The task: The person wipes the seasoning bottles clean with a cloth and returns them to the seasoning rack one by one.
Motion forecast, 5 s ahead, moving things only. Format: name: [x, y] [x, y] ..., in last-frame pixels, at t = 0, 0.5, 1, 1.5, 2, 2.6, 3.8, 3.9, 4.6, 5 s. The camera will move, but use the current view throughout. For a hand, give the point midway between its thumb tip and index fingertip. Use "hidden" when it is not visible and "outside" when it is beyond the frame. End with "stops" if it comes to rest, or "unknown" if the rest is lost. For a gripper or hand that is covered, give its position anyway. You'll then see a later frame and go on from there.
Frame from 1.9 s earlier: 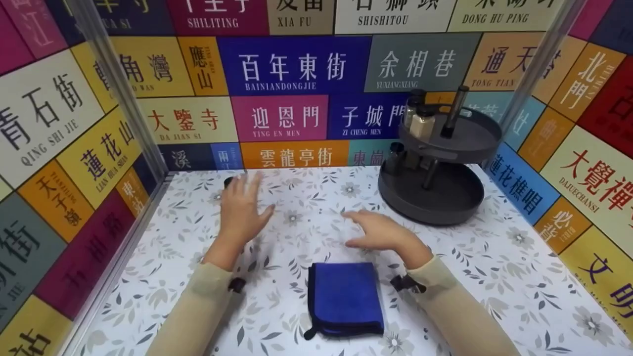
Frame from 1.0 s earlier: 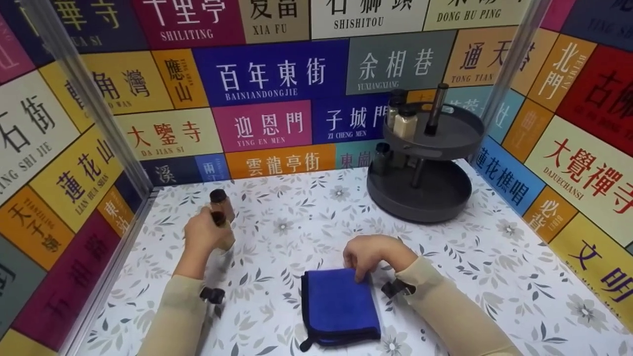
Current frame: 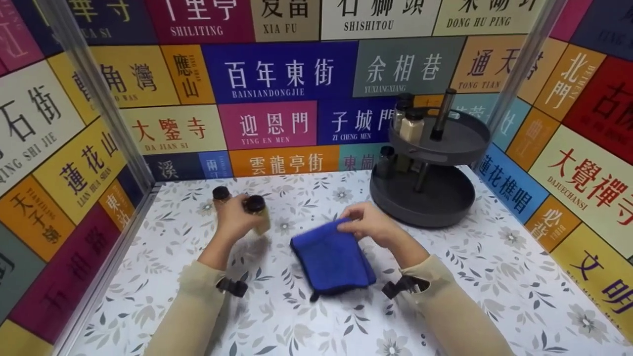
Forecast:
blue cloth with black trim: [332, 257] [342, 193] [334, 205] [337, 219] [341, 222] [345, 222] stops
yellow seasoning bottle with black cap: [258, 215] [302, 189] [309, 194] [316, 200] [315, 197] [325, 202] stops
left hand: [265, 206] [307, 181] [321, 191] [323, 198] [324, 194] [332, 198] stops
right hand: [346, 223] [358, 174] [348, 181] [340, 189] [342, 193] [347, 187] [349, 187] [348, 188] [345, 193] [348, 186]

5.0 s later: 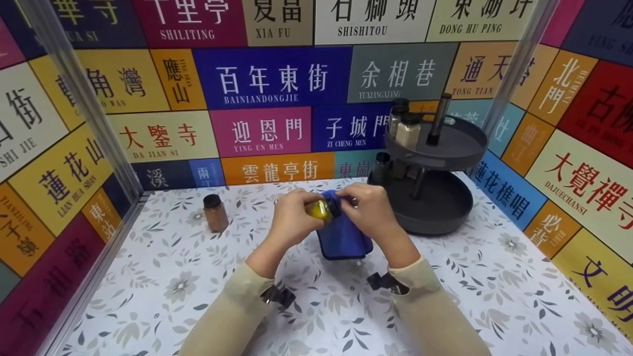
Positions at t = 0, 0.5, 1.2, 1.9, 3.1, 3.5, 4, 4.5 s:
blue cloth with black trim: [343, 231] [339, 235] [343, 236] [328, 229] [330, 229] [336, 223] [329, 229] [335, 226]

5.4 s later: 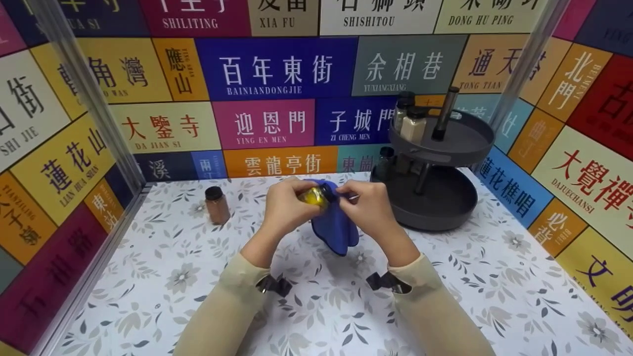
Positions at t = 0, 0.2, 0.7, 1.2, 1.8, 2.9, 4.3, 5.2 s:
blue cloth with black trim: [333, 222] [339, 223] [342, 222] [335, 222] [342, 222] [343, 226] [344, 228] [347, 209]
yellow seasoning bottle with black cap: [315, 197] [313, 197] [318, 203] [315, 197] [317, 202] [317, 201] [318, 201] [328, 200]
right hand: [344, 190] [341, 194] [342, 189] [344, 188] [341, 191] [341, 194] [343, 195] [353, 174]

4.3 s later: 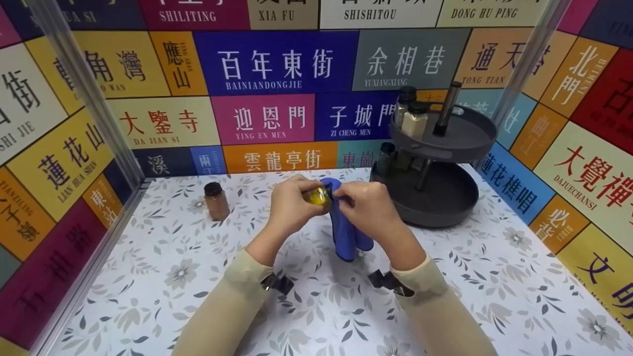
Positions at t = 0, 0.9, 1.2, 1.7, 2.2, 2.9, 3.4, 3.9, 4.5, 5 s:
blue cloth with black trim: [344, 224] [347, 205] [342, 214] [329, 229] [341, 215] [329, 230] [347, 216] [338, 223] [340, 223] [342, 214]
left hand: [331, 192] [337, 183] [334, 183] [325, 172] [333, 178] [329, 176] [337, 182] stops
right hand: [343, 191] [353, 170] [348, 174] [339, 189] [348, 175] [338, 188] [350, 174] [345, 179] [346, 179] [349, 172]

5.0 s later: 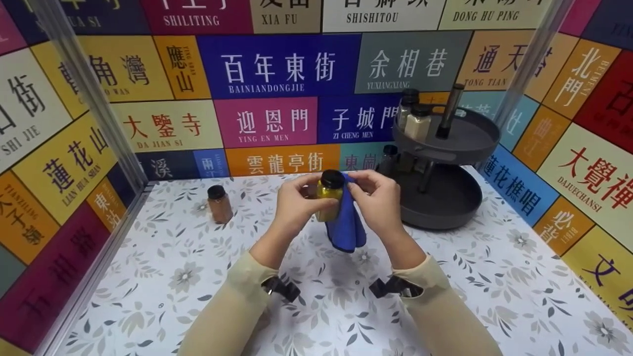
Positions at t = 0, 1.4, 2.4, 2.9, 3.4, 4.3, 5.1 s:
blue cloth with black trim: [346, 217] [332, 230] [346, 215] [331, 233] [346, 201] [346, 218] [330, 233]
right hand: [353, 175] [341, 188] [353, 174] [340, 189] [358, 169] [352, 176] [338, 190]

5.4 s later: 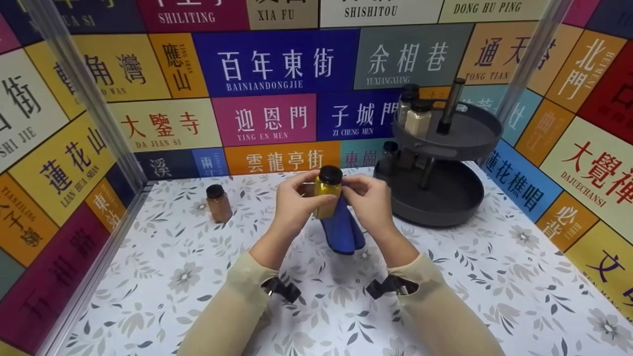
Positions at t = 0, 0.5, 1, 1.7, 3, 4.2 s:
blue cloth with black trim: [342, 223] [350, 203] [332, 228] [352, 202] [353, 190] [352, 195]
yellow seasoning bottle with black cap: [327, 193] [332, 196] [323, 190] [332, 197] [321, 212] [314, 219]
left hand: [335, 178] [340, 183] [331, 175] [340, 185] [327, 204] [322, 214]
right hand: [346, 179] [362, 165] [339, 185] [362, 165] [381, 155] [373, 161]

